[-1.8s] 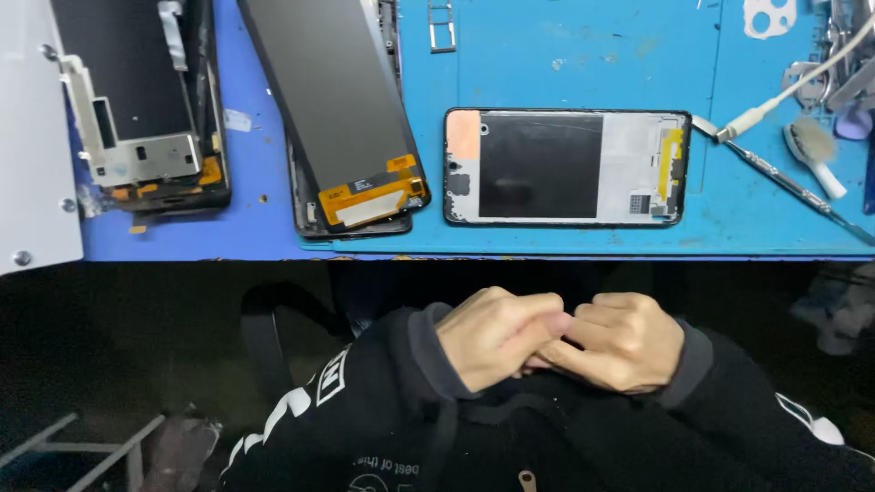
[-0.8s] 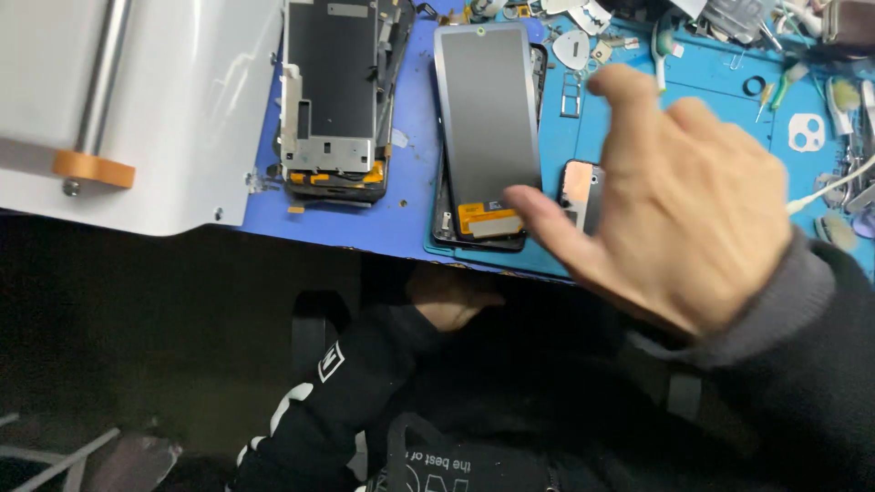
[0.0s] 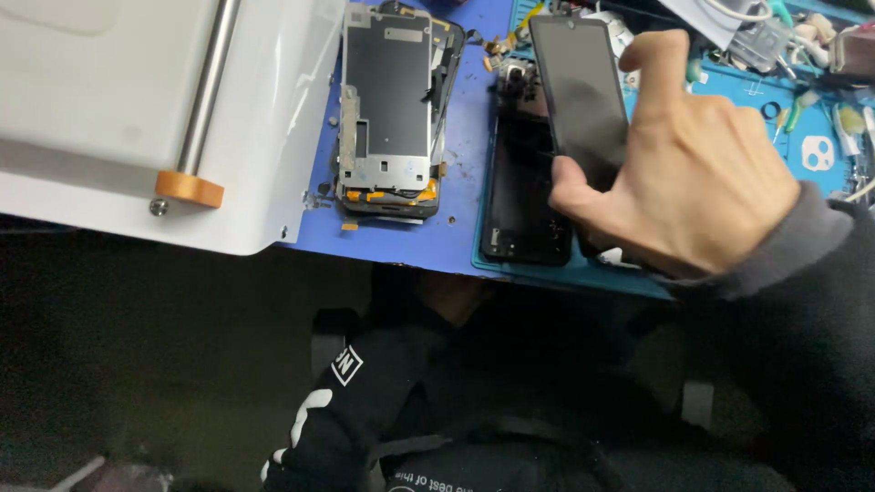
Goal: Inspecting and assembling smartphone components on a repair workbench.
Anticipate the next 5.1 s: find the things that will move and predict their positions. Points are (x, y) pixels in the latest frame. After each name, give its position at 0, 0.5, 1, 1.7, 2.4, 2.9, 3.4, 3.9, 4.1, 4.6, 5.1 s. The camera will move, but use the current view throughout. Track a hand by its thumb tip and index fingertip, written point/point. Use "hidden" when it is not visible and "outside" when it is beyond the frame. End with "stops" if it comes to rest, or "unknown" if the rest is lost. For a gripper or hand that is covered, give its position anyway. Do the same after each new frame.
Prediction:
phone display panel with orange flex cable: (588, 123) outside (861, 279) (768, 272) (741, 300) (728, 279) (684, 260) (691, 249) (691, 252) outside outside
left hand: (459, 317)/(474, 285) (461, 326)/(490, 288) (752, 374)/(671, 194) (797, 380)/(687, 166) (820, 320)/(711, 96) (780, 401)/(730, 183) (722, 328)/(711, 129) (715, 311)/(715, 125) (691, 301)/(725, 137) (744, 337)/(779, 313) (609, 331)/(616, 248)
right hand: (570, 165)/(649, 67) outside/(750, 244) outside/(783, 246) (790, 376)/(806, 291) (698, 388)/(803, 317) (696, 378)/(807, 316) (788, 291)/(692, 293) (791, 295)/(687, 290) (791, 294)/(690, 300) outside/(767, 202) outside

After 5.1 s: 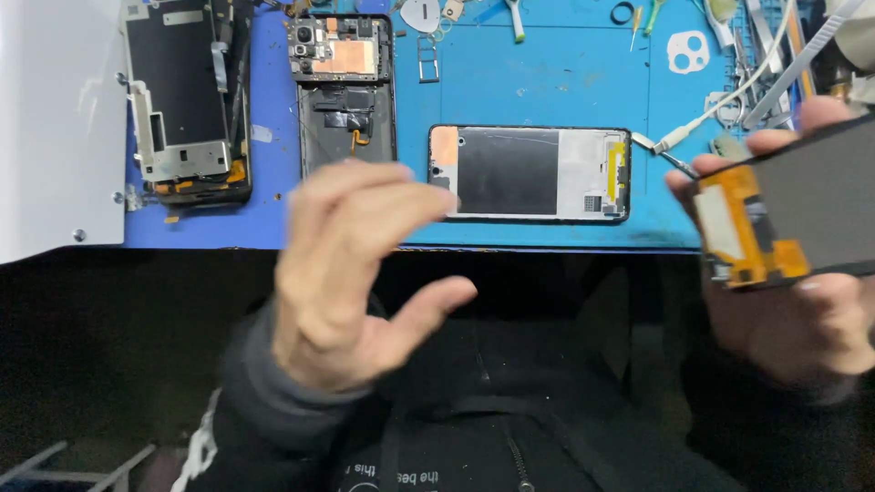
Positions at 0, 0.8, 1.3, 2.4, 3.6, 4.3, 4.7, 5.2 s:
phone display panel with orange flex cable: (841, 198) (820, 127) (812, 178) (760, 178) (803, 146) (829, 128) (750, 83) (762, 101)
silver and black phone midframe: (529, 174) (529, 179) (526, 180) (520, 190) (606, 223) (459, 122) (460, 117) (479, 140)
thin metal pry tool: (684, 167) (691, 158) (721, 134) (707, 128) stops
left hand: (467, 283)/(431, 192) (434, 239)/(416, 84) (432, 238)/(416, 78) (429, 236)/(402, 104) (628, 278)/(578, 138) (427, 190)/(445, 69) (447, 193)/(451, 67) (448, 207)/(471, 79)
right hand: (793, 268)/(803, 135) (840, 195)/(796, 93) (798, 199)/(768, 156) (785, 231)/(737, 149) (855, 242)/(734, 122) outside/(746, 94) (671, 218)/(695, 60) (695, 200)/(694, 49)

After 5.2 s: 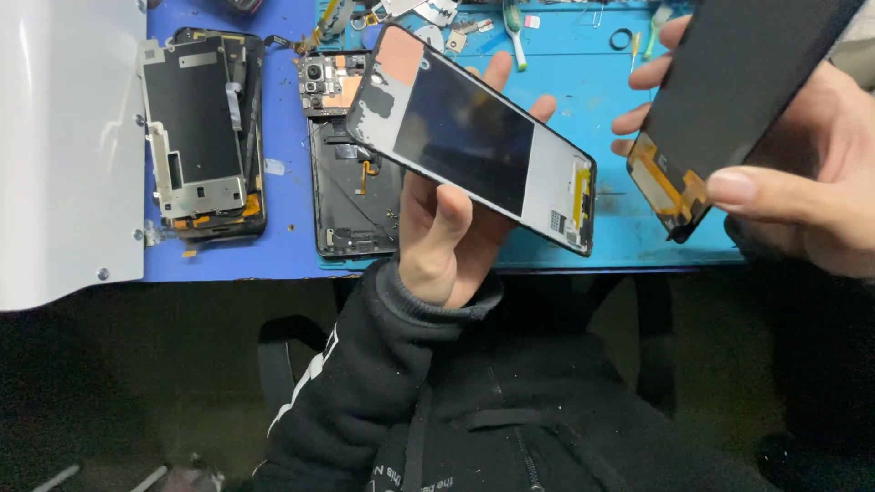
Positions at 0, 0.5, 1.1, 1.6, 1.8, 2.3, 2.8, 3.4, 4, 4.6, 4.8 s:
phone display panel with orange flex cable: (738, 82) (662, 85) (605, 86) (574, 93) (570, 95) (553, 114) (538, 114) (518, 108) (511, 110) (506, 130) (507, 143)
silver and black phone midframe: (472, 138) (468, 134) (474, 133) (472, 132) (470, 132) (475, 133) (473, 132) (480, 124) (483, 124) (489, 133) (494, 145)
left hand: (446, 200)/(464, 86) (446, 192)/(456, 97) (443, 190)/(475, 99) (435, 187)/(464, 122) (437, 188)/(466, 125) (457, 193)/(488, 132) (482, 209)/(497, 158) (496, 205)/(522, 82) (503, 205)/(461, 56) (516, 214)/(500, 81) (526, 233)/(504, 96)
right hand: (684, 180)/(672, 41) (633, 186)/(653, 37) (600, 208)/(636, 46) (588, 213)/(625, 51) (587, 215)/(622, 54) (582, 218)/(611, 50) (577, 221)/(583, 40) (563, 218)/(542, 47) (562, 220)/(528, 63) (567, 238)/(534, 101) (565, 246)/(535, 111)

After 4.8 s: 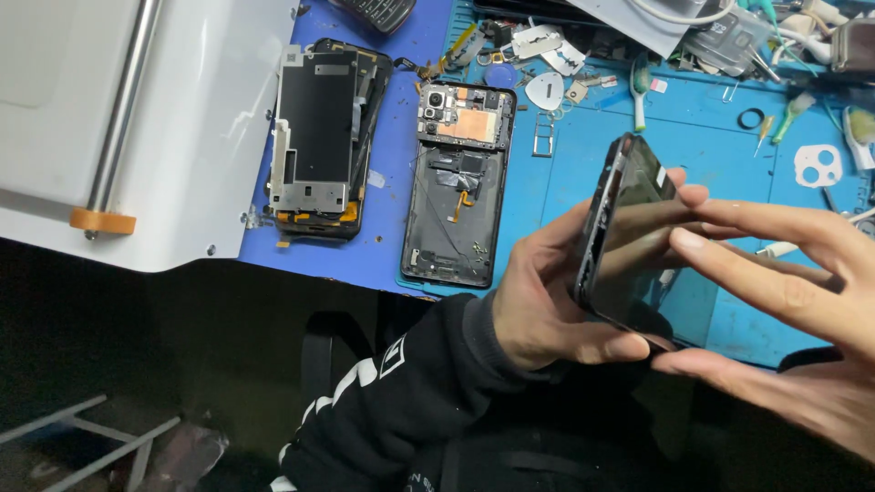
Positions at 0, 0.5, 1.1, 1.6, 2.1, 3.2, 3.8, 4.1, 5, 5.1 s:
phone display panel with orange flex cable: (636, 246) (631, 256) (628, 275) (630, 261) (643, 248) (642, 257) (610, 243) (606, 227) (596, 238) (593, 241)
silver and black phone midframe: (622, 246) (621, 256) (622, 275) (624, 261) (636, 248) (637, 257) (607, 245) (602, 230) (595, 240) (593, 244)
left hand: (642, 348)/(640, 195) (635, 356)/(644, 191) (640, 369)/(679, 226) (637, 365)/(646, 236) (633, 360)/(637, 226) (633, 361)/(639, 231) (621, 345)/(638, 204) (620, 305)/(609, 180) (556, 242)/(597, 181) (554, 244)/(596, 186)
right hand: (667, 360)/(680, 230) (658, 364)/(681, 238) (668, 378)/(679, 258) (660, 376)/(677, 248) (656, 365)/(668, 246) (649, 363)/(647, 254) (654, 360)/(627, 248) (658, 338)/(621, 236) (726, 341)/(767, 327) (704, 332)/(748, 328)

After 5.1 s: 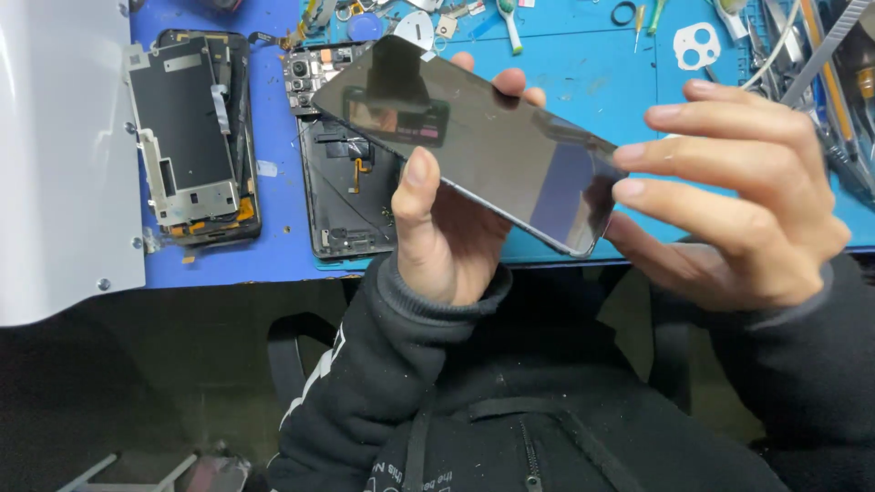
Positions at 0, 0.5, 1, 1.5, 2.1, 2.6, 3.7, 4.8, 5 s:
phone display panel with orange flex cable: (469, 146) (482, 152) (484, 156) (485, 159) (470, 149) (530, 143) (522, 113) (538, 113) (536, 112)
silver and black phone midframe: (469, 149) (482, 154) (484, 159) (485, 162) (471, 152) (524, 144) (516, 114) (531, 115) (529, 114)
left hand: (421, 157)/(465, 90) (423, 167)/(475, 84) (424, 203)/(479, 77) (419, 205)/(487, 77) (453, 227)/(476, 81) (578, 278)/(477, 73) (580, 247)/(477, 60) (579, 243)/(493, 73) (575, 232)/(490, 64)
right hand: (603, 211)/(628, 188) (648, 239)/(628, 225) (644, 251)/(644, 232) (696, 256)/(633, 234) (613, 344)/(612, 219) (583, 429)/(546, 198) (577, 294)/(546, 147) (547, 324)/(520, 159) (556, 306)/(511, 165)

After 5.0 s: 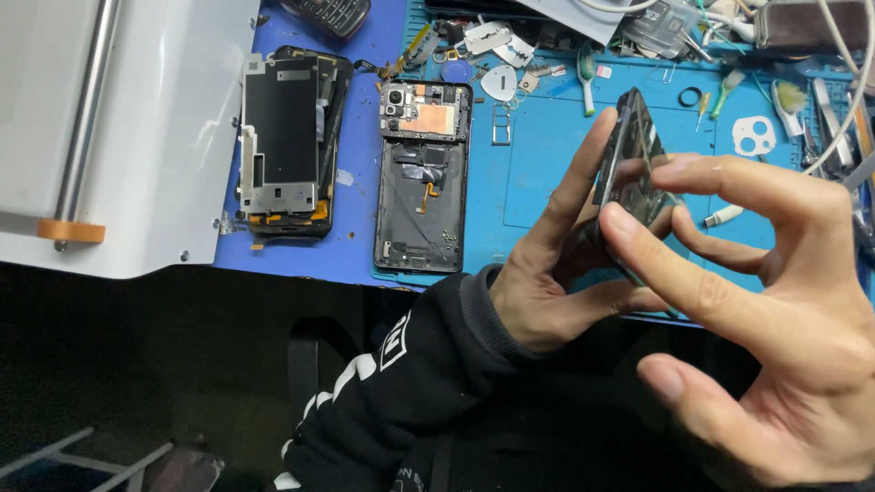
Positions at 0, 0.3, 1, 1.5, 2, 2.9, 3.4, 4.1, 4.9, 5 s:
phone display panel with orange flex cable: (636, 189) (636, 191) (617, 199) (625, 199) (616, 199) (594, 186) (586, 177) (576, 172) (618, 203) (615, 205)
silver and black phone midframe: (629, 189) (629, 191) (613, 199) (621, 199) (612, 198) (591, 188) (585, 179) (575, 174) (618, 205) (614, 207)
left hand: (646, 297)/(593, 140) (647, 298)/(589, 150) (646, 317)/(579, 129) (653, 325)/(582, 152) (648, 329)/(576, 152) (624, 271)/(526, 92) (627, 273)/(520, 97) (560, 201)/(554, 134) (545, 175)/(608, 136) (541, 172)/(614, 131)
right hand: (633, 359)/(619, 230) (638, 358)/(616, 235) (619, 384)/(613, 242) (633, 374)/(625, 242) (632, 365)/(620, 239) (685, 344)/(652, 232) (696, 331)/(646, 237) (712, 316)/(672, 235) (748, 284)/(727, 266) (743, 302)/(724, 272)

